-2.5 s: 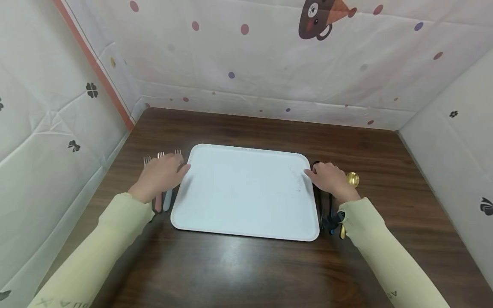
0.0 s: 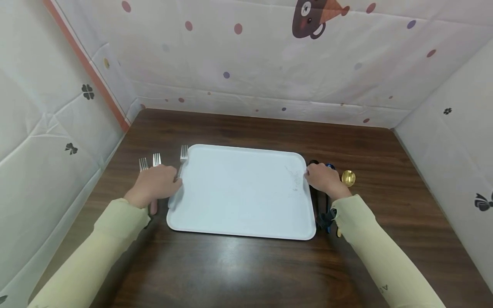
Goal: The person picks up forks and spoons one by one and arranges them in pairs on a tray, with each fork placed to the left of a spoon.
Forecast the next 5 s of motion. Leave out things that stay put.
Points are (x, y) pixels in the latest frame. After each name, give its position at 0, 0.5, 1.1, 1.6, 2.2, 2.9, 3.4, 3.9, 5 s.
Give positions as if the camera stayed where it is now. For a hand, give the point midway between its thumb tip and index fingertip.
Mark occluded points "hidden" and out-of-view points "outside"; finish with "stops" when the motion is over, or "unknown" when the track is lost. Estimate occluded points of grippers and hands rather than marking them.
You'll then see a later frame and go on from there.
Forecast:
fork with light blue handle: (179, 176) (188, 180) stops
left hand: (173, 185) (183, 186) (187, 188) (186, 184) (178, 179) (179, 182) stops

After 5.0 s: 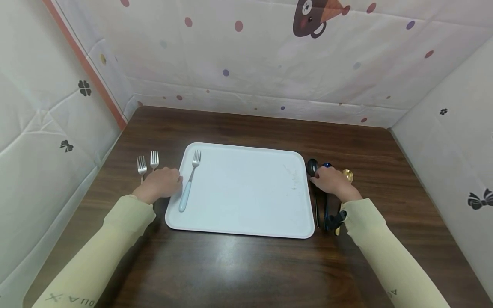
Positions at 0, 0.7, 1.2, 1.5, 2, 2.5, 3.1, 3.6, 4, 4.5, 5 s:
long black spoon: (316, 192) (316, 192) (315, 193) (316, 192) (311, 192) (304, 192) (298, 191) (294, 189) (289, 189) (283, 188) (276, 187)
right hand: (316, 183) (318, 183) (319, 184) (319, 184) (313, 184) (307, 183) (299, 182) (294, 180) (290, 178) (284, 178) (277, 177)

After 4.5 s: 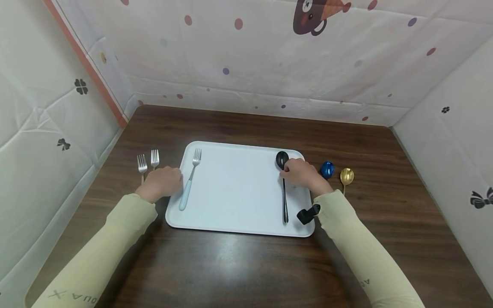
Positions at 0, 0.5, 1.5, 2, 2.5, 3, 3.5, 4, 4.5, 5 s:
long black spoon: (283, 187) (277, 186) (267, 186) (262, 187) (258, 187) (249, 187) (243, 187) (238, 188) (230, 189) (226, 188)
right hand: (284, 176) (277, 176) (269, 176) (265, 177) (260, 176) (253, 177) (246, 177) (241, 178) (236, 178) (231, 178)

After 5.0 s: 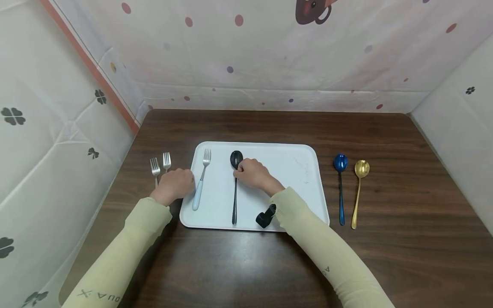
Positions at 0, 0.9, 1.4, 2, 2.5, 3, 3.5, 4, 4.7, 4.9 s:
long black spoon: (236, 187) (229, 186) (227, 185) stops
right hand: (240, 176) (233, 176) (231, 176) (229, 175) (226, 175) (226, 175) (225, 175) (226, 175) (230, 172) (232, 172)

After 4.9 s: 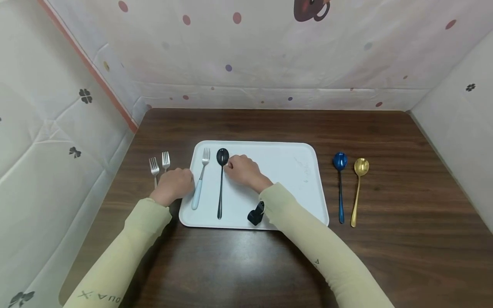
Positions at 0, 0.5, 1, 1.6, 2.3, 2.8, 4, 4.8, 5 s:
left hand: (188, 183) (188, 184) (188, 184) (187, 183) (187, 183) (187, 182) (180, 170) (162, 179) (162, 180)
right hand: (230, 171) (236, 171) (242, 173) (256, 174) (281, 170) stops

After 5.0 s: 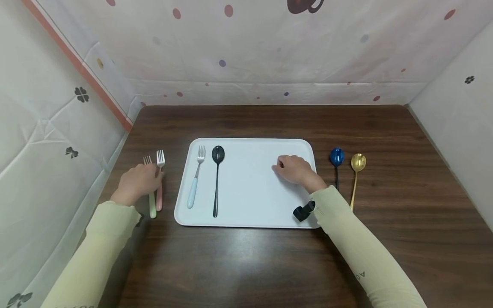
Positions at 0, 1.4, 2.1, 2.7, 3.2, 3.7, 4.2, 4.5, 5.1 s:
fork with pink handle: (160, 181) (164, 181) (165, 180) (174, 179) (184, 178) (194, 177) (200, 177) (203, 177) (209, 177)
left hand: (156, 178) (162, 183) (164, 181) (173, 178) (182, 178) (192, 177) (200, 176) (203, 175) (210, 174)

